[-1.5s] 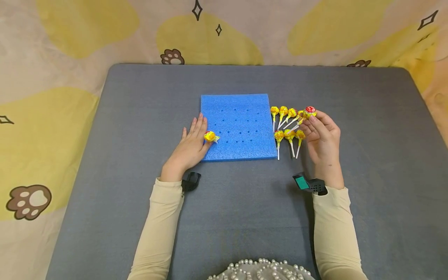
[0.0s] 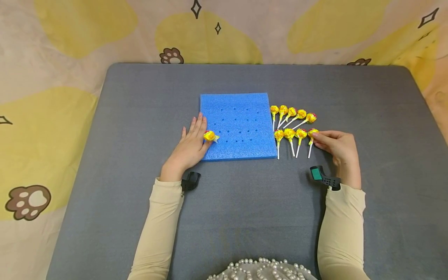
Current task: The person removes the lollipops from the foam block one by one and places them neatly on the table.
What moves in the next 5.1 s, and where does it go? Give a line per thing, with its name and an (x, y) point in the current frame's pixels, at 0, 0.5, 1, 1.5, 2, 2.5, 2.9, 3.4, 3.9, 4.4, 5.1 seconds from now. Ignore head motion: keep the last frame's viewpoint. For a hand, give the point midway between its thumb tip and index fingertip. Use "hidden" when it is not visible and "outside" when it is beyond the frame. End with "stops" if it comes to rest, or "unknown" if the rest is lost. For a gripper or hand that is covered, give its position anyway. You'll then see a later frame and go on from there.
yellow lollipop: (210, 136) (210, 136) (210, 136) (210, 136) (210, 136) (210, 136) (210, 136) (210, 136) (209, 137) (216, 131) (223, 127)
right hand: (312, 133) (311, 136) (313, 135) (318, 130) (298, 127) (260, 127) (228, 131) (210, 136) (207, 136) (214, 129) (223, 122)

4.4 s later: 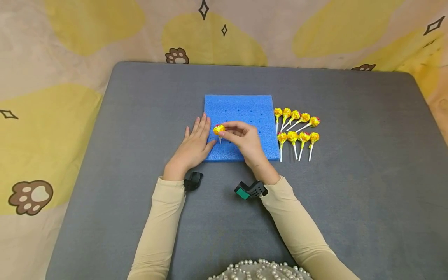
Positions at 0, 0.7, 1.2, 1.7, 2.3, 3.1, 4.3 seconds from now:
yellow lollipop: (219, 131) (226, 128) (228, 128) (242, 126) (285, 128) (325, 130) hidden
right hand: (218, 130) (227, 123) (229, 123) (246, 121) (291, 123) (332, 124) unknown

